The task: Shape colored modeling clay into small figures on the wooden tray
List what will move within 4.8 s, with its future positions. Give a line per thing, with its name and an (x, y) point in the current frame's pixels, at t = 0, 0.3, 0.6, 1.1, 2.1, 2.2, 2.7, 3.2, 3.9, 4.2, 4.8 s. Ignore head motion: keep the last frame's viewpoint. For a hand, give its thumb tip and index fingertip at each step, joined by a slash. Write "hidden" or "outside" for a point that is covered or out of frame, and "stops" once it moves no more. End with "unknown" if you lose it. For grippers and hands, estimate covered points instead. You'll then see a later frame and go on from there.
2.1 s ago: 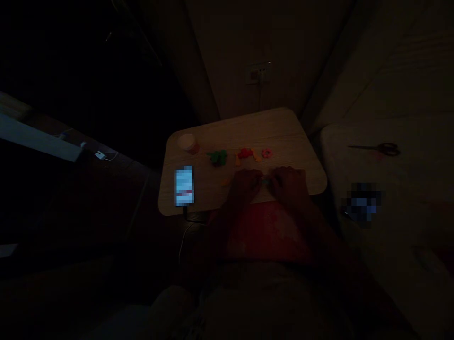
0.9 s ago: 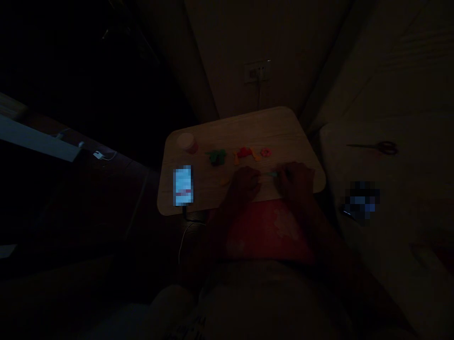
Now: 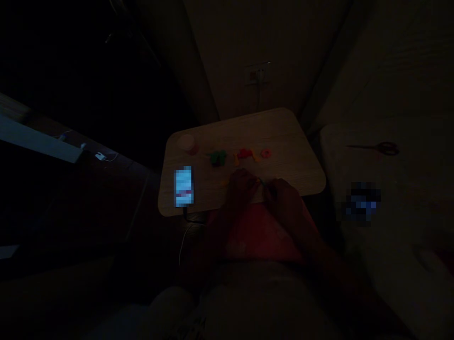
right hand: (267, 188)/(266, 190) (265, 189)/(263, 192) (264, 190)/(262, 193) (267, 189)/(266, 190) (273, 183)/(271, 183) (273, 185)/(270, 184) (267, 191)/(265, 193) (264, 192)/(261, 195) (268, 187)/(266, 189) (267, 187)/(265, 189) (272, 181)/(269, 180)

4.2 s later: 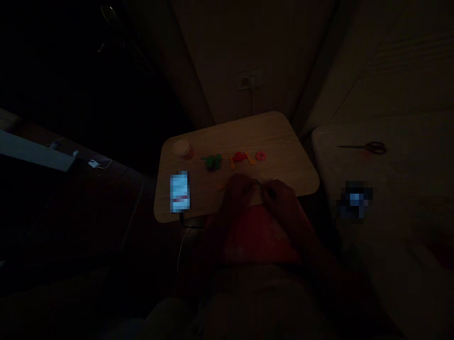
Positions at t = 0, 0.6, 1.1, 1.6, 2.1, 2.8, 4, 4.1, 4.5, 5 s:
right hand: (264, 190)/(261, 191) (268, 183)/(265, 182) (268, 180)/(264, 177) (253, 187)/(254, 189) (252, 188)/(253, 187) (255, 186)/(254, 188) (252, 190)/(254, 190) (252, 190)/(255, 190) (254, 190)/(257, 191) (258, 182)/(260, 190)

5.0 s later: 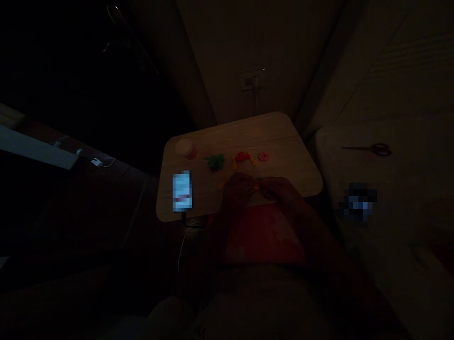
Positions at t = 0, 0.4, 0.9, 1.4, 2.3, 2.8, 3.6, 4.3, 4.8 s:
small orange clay piece: (256, 187) (258, 186) (257, 187) (258, 186) (256, 184) (246, 181) stops
orange clay lump: (221, 187) (221, 187) (221, 187) (221, 187) (221, 187) (224, 187) (254, 195) (254, 200) (257, 201)
left hand: (260, 190)/(258, 188) (260, 189)/(259, 184) (259, 188)/(259, 185) (259, 189)/(258, 187) (254, 186)/(253, 183) (227, 188)/(228, 184) (251, 198)/(254, 200) (252, 207)/(256, 198) (256, 202)/(251, 205)
right hand: (261, 182)/(262, 191) (259, 185)/(258, 189) (257, 187)/(258, 189) (256, 189)/(256, 189) (256, 185)/(251, 184) (248, 182)/(247, 181) (245, 196)/(251, 205) (254, 204)/(252, 205) (261, 204)/(267, 217)

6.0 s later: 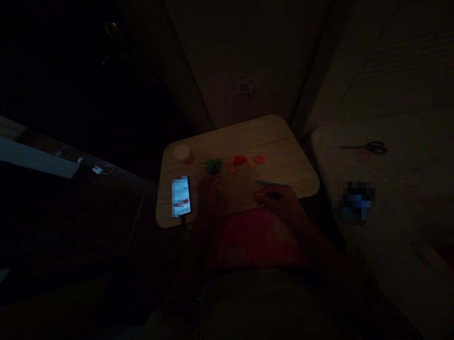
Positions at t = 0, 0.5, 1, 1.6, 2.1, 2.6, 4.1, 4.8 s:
orange clay strip: (259, 195) (253, 201) (254, 203) (249, 202) (242, 193) (248, 199) (253, 200) (253, 200)
left hand: (222, 195)/(221, 178) (257, 206)/(261, 196) (256, 204)/(264, 198) (253, 203)/(258, 202) (239, 186)/(244, 194) (249, 198)/(247, 201) (256, 199)/(253, 198) (255, 199)/(256, 206)
right hand: (254, 196)/(257, 200) (252, 202)/(252, 209) (254, 204)/(250, 204) (250, 200)/(250, 209) (264, 189)/(259, 195) (249, 202)/(246, 202) (254, 199)/(253, 201) (255, 199)/(251, 205)

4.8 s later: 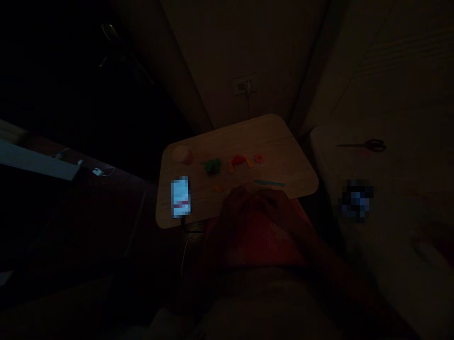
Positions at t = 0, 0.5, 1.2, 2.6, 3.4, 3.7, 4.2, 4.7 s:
orange clay strip: (252, 199) (250, 202) (250, 206) (254, 203) (254, 203) (254, 203) (259, 201) (243, 191)
left hand: (254, 199)/(255, 205) (245, 194)/(249, 206) (253, 202)/(256, 202) (253, 201)/(252, 205) (253, 201)/(250, 205) (252, 200)/(250, 206) (248, 199)/(245, 205) (240, 190)/(245, 188)
right hand: (254, 198)/(251, 204) (253, 202)/(251, 203) (254, 200)/(252, 203) (255, 204)/(252, 203) (255, 205)/(252, 204) (255, 204)/(251, 204) (262, 200)/(259, 201) (266, 192)/(259, 189)

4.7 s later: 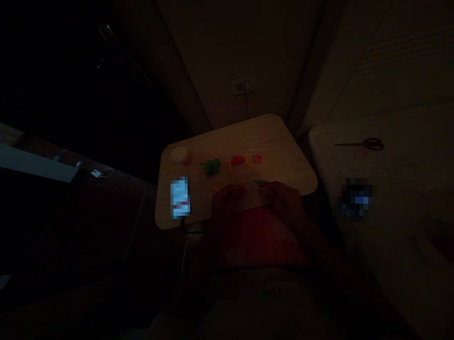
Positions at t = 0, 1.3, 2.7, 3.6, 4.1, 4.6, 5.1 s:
left hand: (240, 190)/(244, 188) (240, 193)/(242, 193) (234, 189)/(234, 203) (242, 190)/(242, 193) (242, 191)/(243, 195) (247, 197)/(240, 200) (238, 188)/(237, 203)
right hand: (266, 192)/(258, 189) (261, 196)/(254, 195) (261, 193)/(260, 201) (257, 192)/(256, 198) (260, 191)/(253, 187) (257, 194)/(257, 197) (261, 189)/(263, 200)

